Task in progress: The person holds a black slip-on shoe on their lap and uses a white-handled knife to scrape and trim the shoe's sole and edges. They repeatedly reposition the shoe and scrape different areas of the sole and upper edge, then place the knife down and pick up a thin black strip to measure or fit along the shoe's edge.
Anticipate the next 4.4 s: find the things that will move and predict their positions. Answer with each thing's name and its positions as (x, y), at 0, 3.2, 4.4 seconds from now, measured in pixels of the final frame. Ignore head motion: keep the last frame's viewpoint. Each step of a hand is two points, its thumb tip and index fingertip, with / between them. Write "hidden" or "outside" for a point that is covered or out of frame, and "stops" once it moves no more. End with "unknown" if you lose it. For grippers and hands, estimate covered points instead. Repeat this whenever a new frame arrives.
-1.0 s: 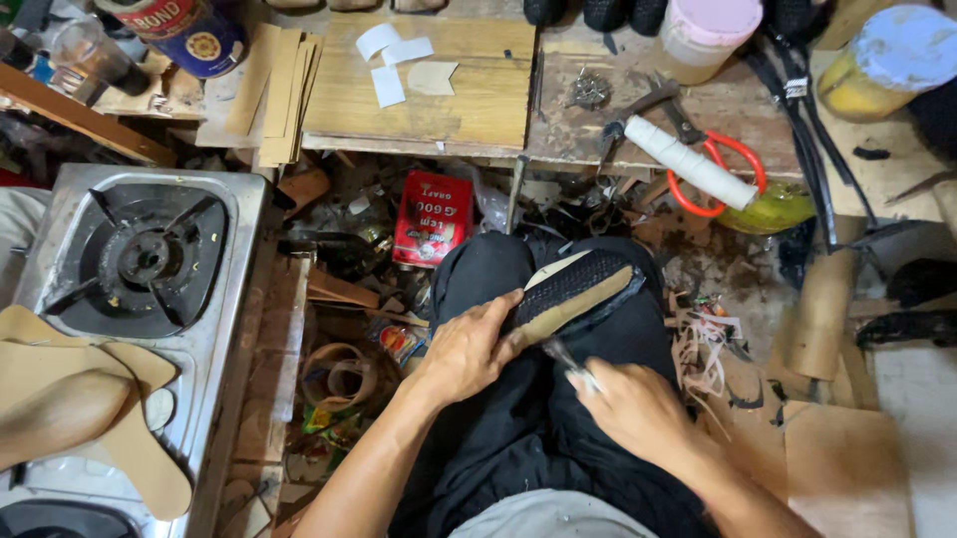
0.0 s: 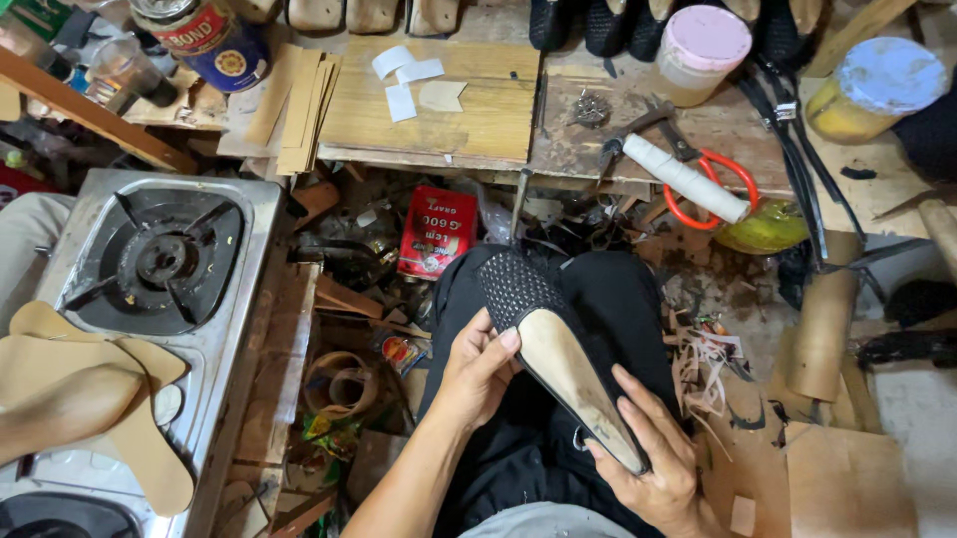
black slip-on shoe on a wooden last: (556, 351) (537, 377) (582, 389)
metal pincers with white-wrapped handles: (586, 441) hidden (688, 407)
left hand: (512, 332)/(521, 311) (543, 345)/(529, 316) (602, 368)/(594, 327)
right hand: (591, 438)/(625, 394) (623, 479)/(613, 461) (680, 415)/(667, 374)

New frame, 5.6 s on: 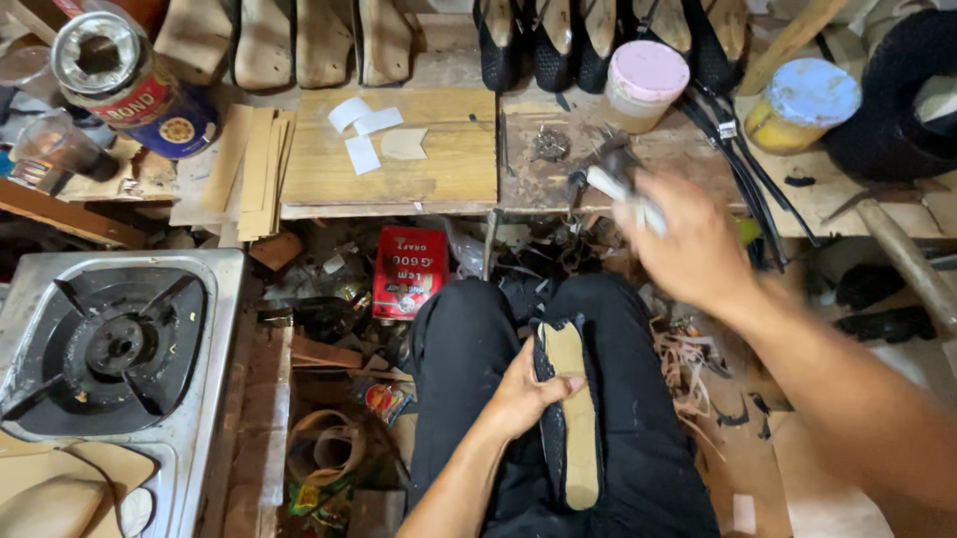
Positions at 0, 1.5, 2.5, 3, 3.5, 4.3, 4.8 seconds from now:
black slip-on shoe on a wooden last: (568, 411) (586, 425) (591, 430) (605, 434) (606, 435) (605, 435) (596, 434)
metal pincers with white-wrapped handles: (636, 194) (643, 388) (644, 388) (667, 389) (673, 388) (675, 398) (651, 406)
left hand: (578, 383)/(567, 336) (608, 390)/(599, 327) (613, 372)/(609, 327) (629, 384)/(614, 334) (630, 385)/(611, 331) (632, 381)/(621, 334) (620, 366)/(622, 333)
right hand: (620, 214)/(629, 184) (669, 406)/(627, 351) (667, 414)/(640, 356) (692, 414)/(658, 366) (695, 412)/(666, 373) (685, 422)/(662, 383) (657, 425)/(655, 366)

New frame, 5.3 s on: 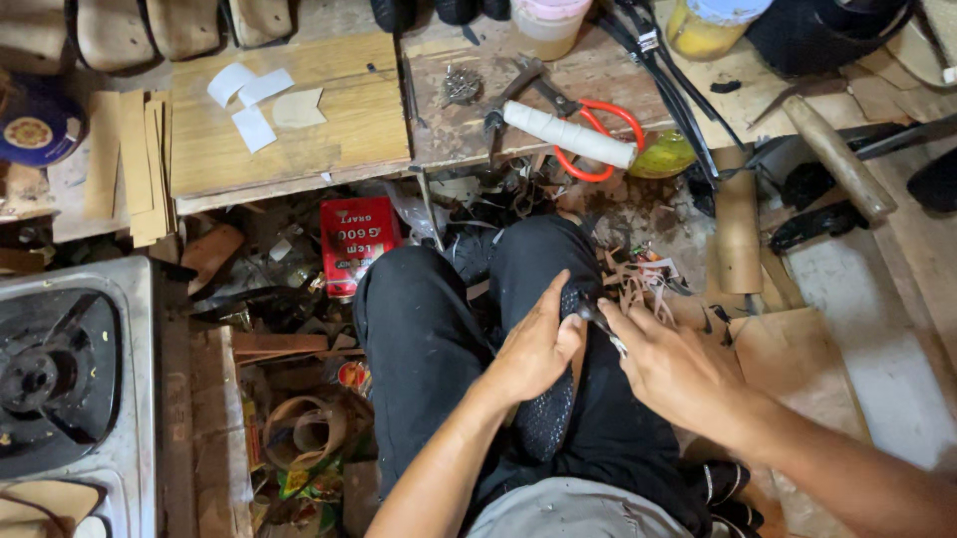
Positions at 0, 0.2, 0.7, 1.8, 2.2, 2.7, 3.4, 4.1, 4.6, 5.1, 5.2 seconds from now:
metal pincers with white-wrapped handles: (612, 336) (610, 355) (607, 334) (630, 320) (604, 277) (623, 338) (625, 338) (621, 338) (603, 380) (618, 348) (615, 355)
left hand: (573, 321)/(558, 271) (561, 322)/(550, 270) (571, 319)/(567, 271) (562, 327)/(561, 275) (561, 334)/(558, 277) (573, 333)/(566, 272) (577, 326)/(575, 281) (578, 321)/(573, 282) (555, 311)/(558, 280) (576, 327)/(578, 282) (575, 325)/(579, 286)
right hand: (630, 359)/(606, 301) (607, 362)/(596, 318) (622, 356)/(606, 299) (611, 331)/(617, 305) (586, 297)/(586, 266) (634, 357)/(616, 313) (636, 360)/(614, 302) (633, 364)/(611, 304) (598, 387)/(594, 346) (634, 370)/(621, 311) (621, 369)/(617, 312)

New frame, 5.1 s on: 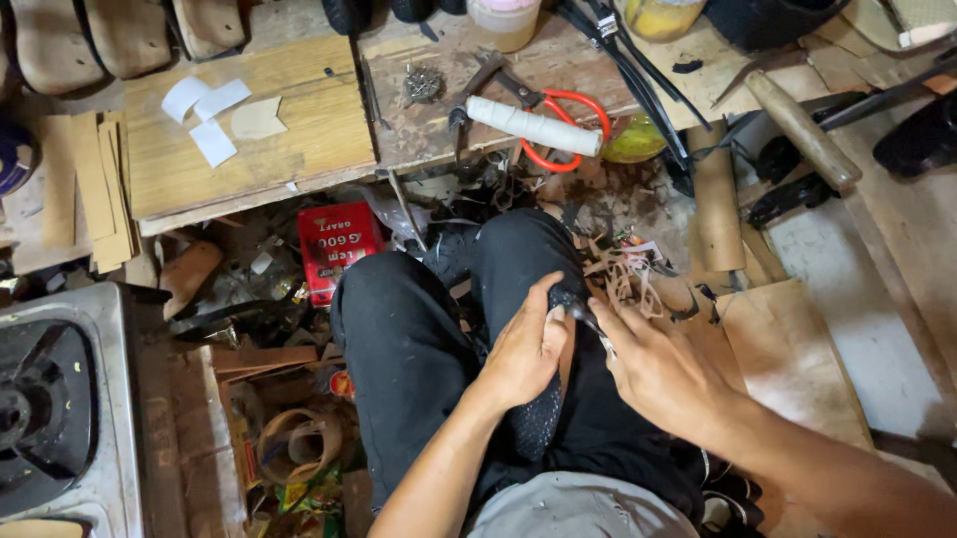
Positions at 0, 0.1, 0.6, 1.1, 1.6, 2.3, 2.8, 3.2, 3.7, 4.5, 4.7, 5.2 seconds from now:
black slip-on shoe on a wooden last: (544, 374) (540, 374) (533, 375) (545, 378) (531, 388) (495, 362) (498, 349) stops
metal pincers with white-wrapped handles: (600, 335) (597, 343) (572, 342) (597, 347) (561, 353) (566, 434) stops
hammer with white-wrapped handle: (525, 126) (525, 126) (525, 126) (525, 126) (525, 126) (525, 126) (509, 116) (618, 276) (535, 291) (543, 284) (549, 205) (492, 115)
left hand: (555, 318)/(554, 272) (554, 316)/(555, 276) (543, 315)/(548, 281) (553, 330)/(553, 282) (529, 327)/(537, 290) (461, 295)/(486, 274) (451, 242)/(496, 242) (432, 242)/(501, 245) (426, 245)/(499, 241) (410, 240)/(489, 227) (417, 240)/(492, 231) (431, 236)/(483, 228)
right hand: (615, 356)/(598, 298) (603, 356)/(595, 300) (580, 365)/(577, 307) (608, 366)/(595, 308) (577, 381)/(573, 322) (547, 394)/(549, 341) (490, 124)/(479, 78) (537, 286)/(539, 263) (532, 317)/(539, 288) (548, 318)/(548, 283) (532, 242)/(536, 193) (476, 134)/(451, 84)

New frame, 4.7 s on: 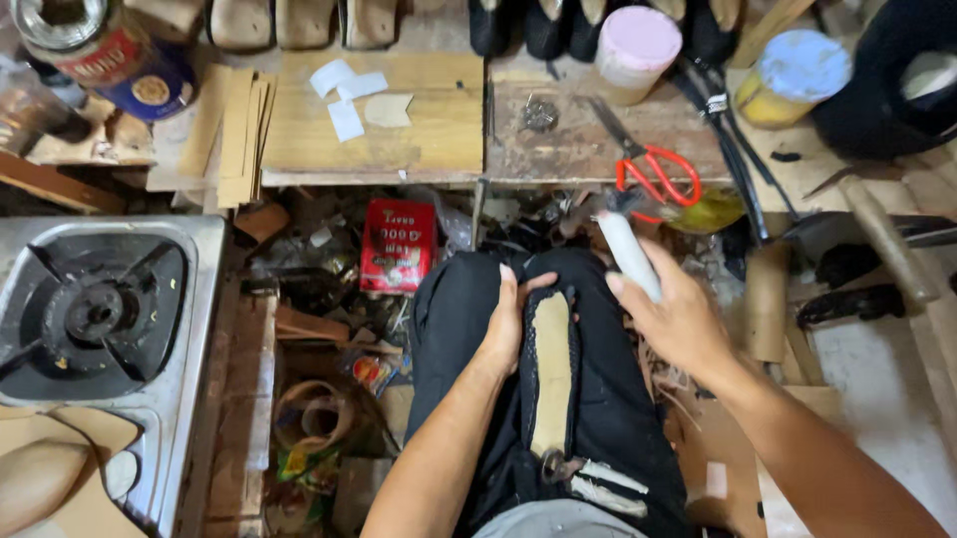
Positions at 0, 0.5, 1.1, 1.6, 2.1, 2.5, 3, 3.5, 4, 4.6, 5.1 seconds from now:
black slip-on shoe on a wooden last: (550, 375) (547, 375) (529, 384) (547, 383) (588, 401) (597, 412) (539, 335) (490, 327) (553, 346) (544, 325) (545, 333)
metal pincers with white-wrapped handles: (597, 481) (597, 481) (577, 468) (647, 439) (646, 426) (668, 421) (595, 338) (530, 346) (610, 366) (590, 337) (590, 358)
hammer with white-wrapped handle: (630, 254) (601, 161) (611, 170) stops
left hand: (503, 254)/(569, 264) (520, 254)/(564, 259) (527, 303)/(518, 302) (563, 370)/(553, 326) (603, 410)/(592, 359) (614, 423)/(604, 369) (552, 349)/(531, 283) (484, 318)/(498, 291) (559, 358)/(542, 301) (546, 349)/(538, 283) (542, 335)/(535, 289)
right hand: (614, 283)/(628, 240) (593, 174)/(584, 126) (579, 481)/(578, 463) (654, 461)/(601, 400) (651, 452)/(630, 441) (668, 442)/(653, 402) (610, 363)/(581, 305) (552, 364)/(528, 310) (631, 392)/(587, 336) (617, 353)/(578, 291) (581, 378)/(574, 339)

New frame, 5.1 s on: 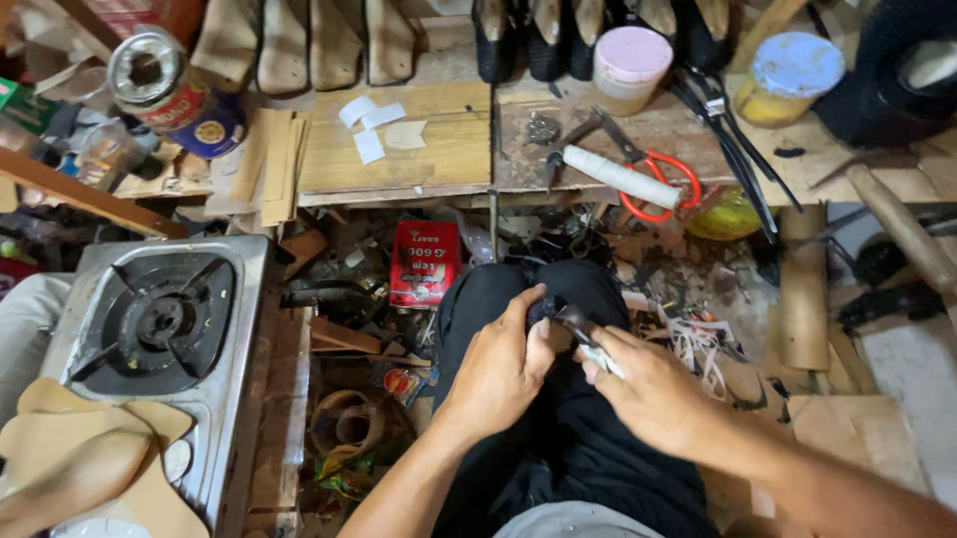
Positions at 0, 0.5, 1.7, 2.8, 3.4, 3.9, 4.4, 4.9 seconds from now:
black slip-on shoe on a wooden last: (549, 326) (543, 323) (540, 351) (530, 364) (533, 365) (534, 356) (522, 355) (517, 358)
metal pincers with white-wrapped handles: (594, 350) (568, 340) (555, 388) (551, 427) (574, 426) (553, 415) (538, 392) (608, 426)
left hand: (544, 327)/(539, 286) (537, 320)/(541, 289) (523, 351)/(525, 320) (517, 386)/(519, 354) (518, 406)/(520, 365) (518, 388)/(516, 353) (487, 370)/(496, 340) (477, 366)/(488, 340)
right hand: (588, 370)/(580, 333) (574, 360)/(567, 304) (562, 407)/(553, 345) (550, 439)/(545, 398) (566, 443)/(572, 457) (556, 432)/(561, 425) (537, 404)/(539, 405) (548, 403)/(543, 400)

